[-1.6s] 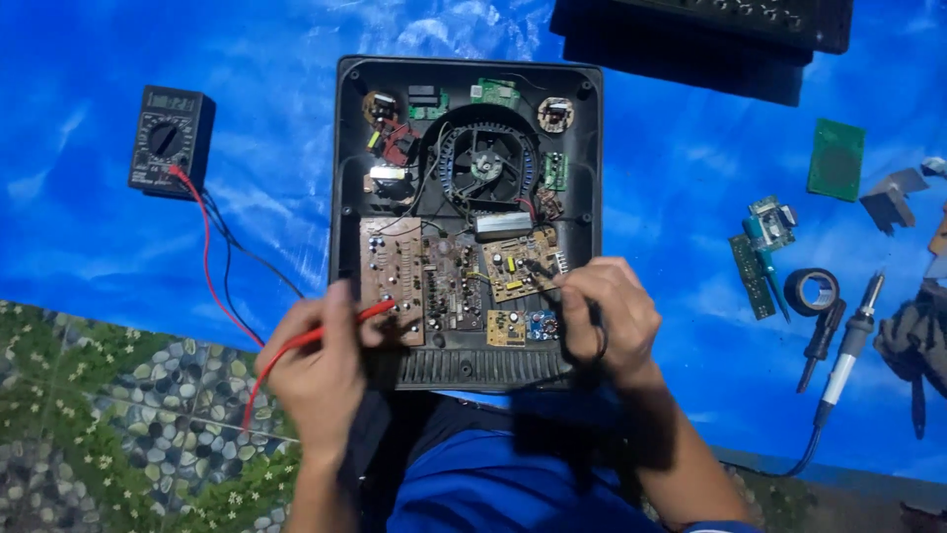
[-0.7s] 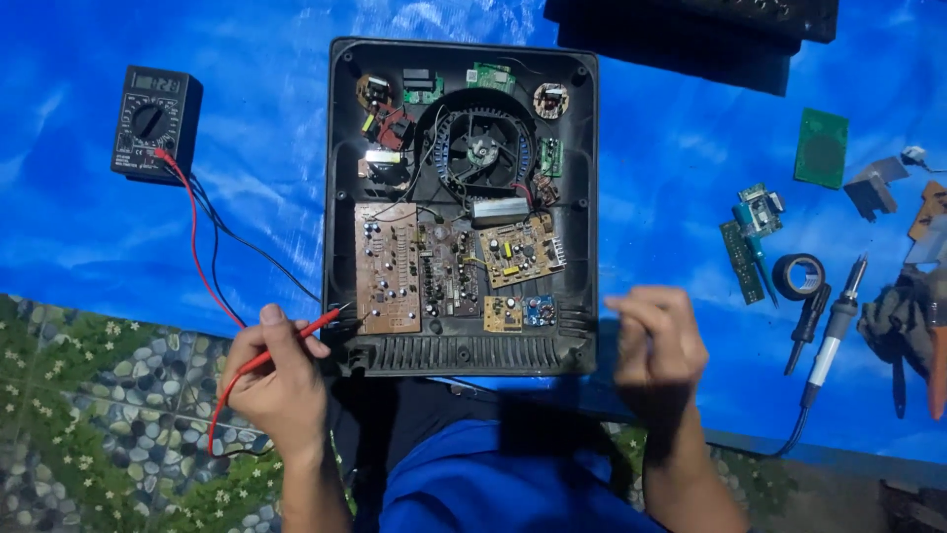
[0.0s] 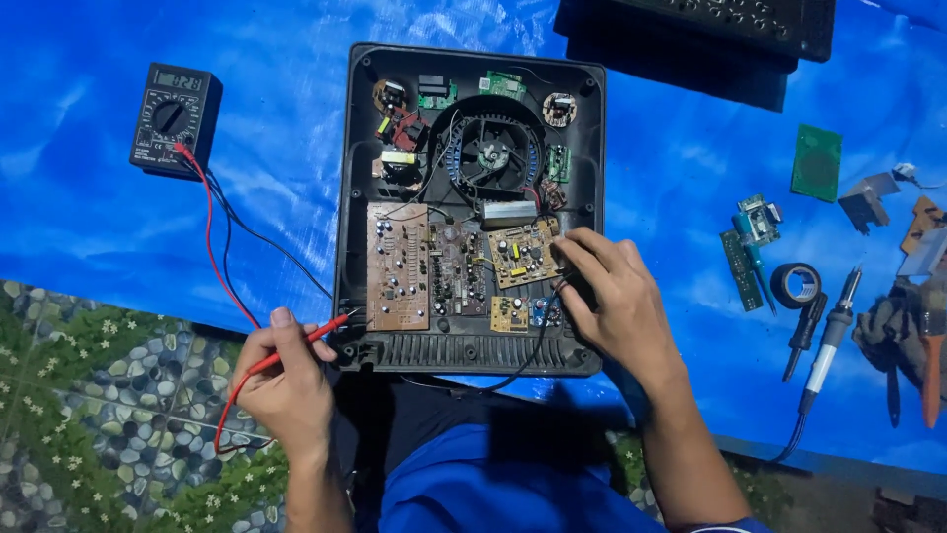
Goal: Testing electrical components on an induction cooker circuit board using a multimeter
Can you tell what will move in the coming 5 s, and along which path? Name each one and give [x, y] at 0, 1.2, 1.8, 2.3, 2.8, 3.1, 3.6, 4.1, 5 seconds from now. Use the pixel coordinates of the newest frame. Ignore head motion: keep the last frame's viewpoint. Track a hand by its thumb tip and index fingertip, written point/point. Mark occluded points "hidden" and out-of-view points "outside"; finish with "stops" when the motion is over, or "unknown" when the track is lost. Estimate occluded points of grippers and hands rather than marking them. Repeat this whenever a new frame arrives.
red multimeter probe: [305, 341] [312, 347] [311, 350] [326, 338] [470, 188] [510, 168] [525, 161] stops
black multimeter probe: [577, 268] [592, 250] [588, 229] [599, 228] [654, 184] [604, 208] stops
left hand: [281, 315]/[308, 333] [291, 324]/[316, 341] [289, 327]/[315, 342] [312, 311]/[331, 329] [490, 151]/[492, 187] [532, 135]/[527, 169] [546, 133]/[539, 171] [550, 121]/[545, 167] [549, 132]/[535, 172]
right hand: [567, 288]/[561, 239] [576, 251]/[571, 216] [576, 229]/[554, 194] [578, 213]/[575, 188] [670, 209]/[641, 179] [602, 195]/[589, 195] [595, 193]/[588, 192] [608, 184]/[594, 189] [592, 189]/[592, 194]

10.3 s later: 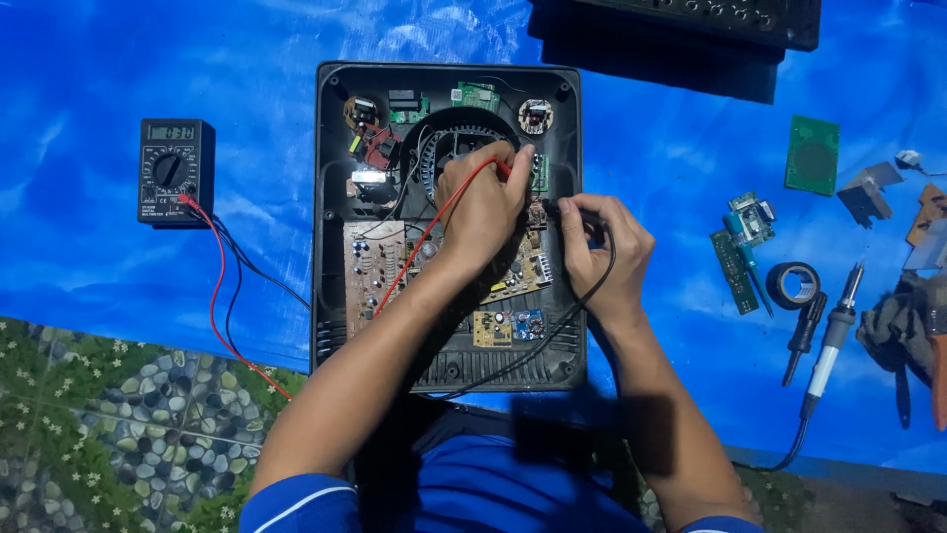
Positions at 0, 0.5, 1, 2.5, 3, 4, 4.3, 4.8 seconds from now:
red multimeter probe: [505, 169] [494, 163] [498, 87] hidden outside [493, 74] [514, 86] [517, 90]
black multimeter probe: [577, 216] [577, 216] [576, 144] hidden hidden [601, 122] [604, 118] [597, 127]
left hand: [525, 147]/[514, 187] [503, 127]/[501, 173] [502, 45]/[497, 93] unknown
right hand: [567, 198]/[567, 203] [568, 198]/[568, 205] [579, 137]/[568, 140] outside [289, 60]/[320, 74] [607, 110]/[603, 118] [605, 104]/[600, 115] [605, 104]/[600, 111]

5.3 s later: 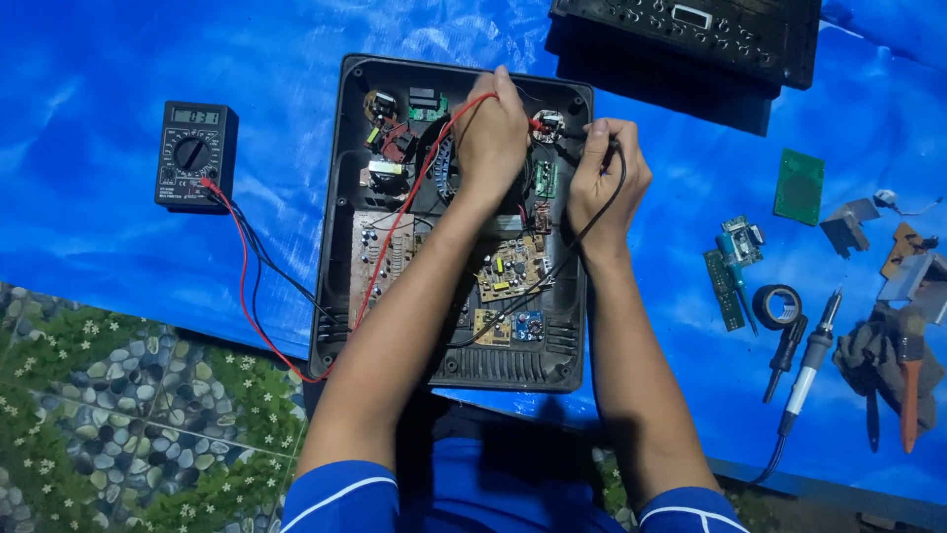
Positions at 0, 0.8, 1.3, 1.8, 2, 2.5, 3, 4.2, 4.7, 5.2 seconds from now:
red multimeter probe: [518, 114] [519, 104] [536, 118] [536, 111] [537, 111] [532, 120] stops
left hand: [501, 71]/[515, 103] [533, 74]/[518, 103] [545, 82]/[530, 108] [546, 86]/[533, 107] [554, 95]/[533, 109] [546, 99]/[530, 112] [544, 100]/[529, 116] stops

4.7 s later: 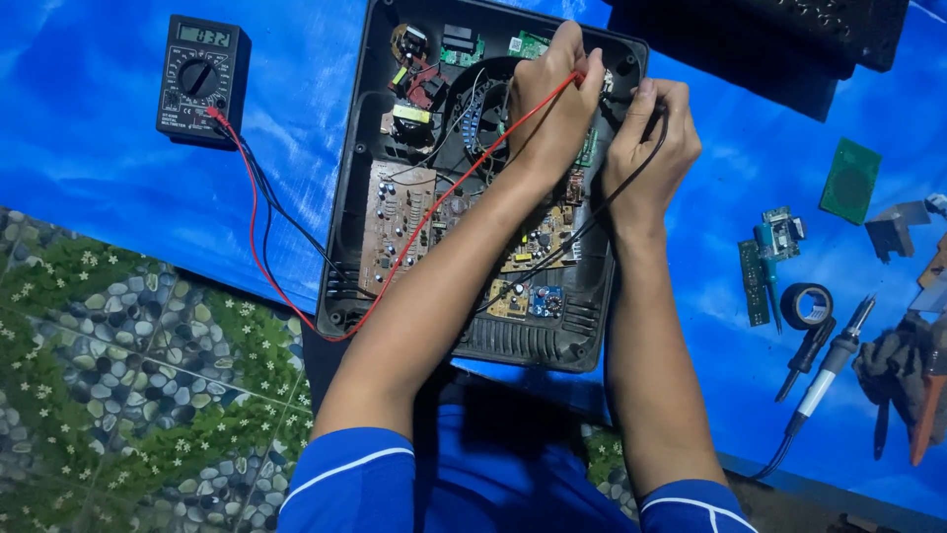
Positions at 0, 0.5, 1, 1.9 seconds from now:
black multimeter probe: [633, 101] [633, 100] [684, 94] [621, 100]
right hand: [645, 87]/[640, 94] [647, 86]/[641, 95] [707, 73]/[686, 82] [604, 102]/[608, 76]

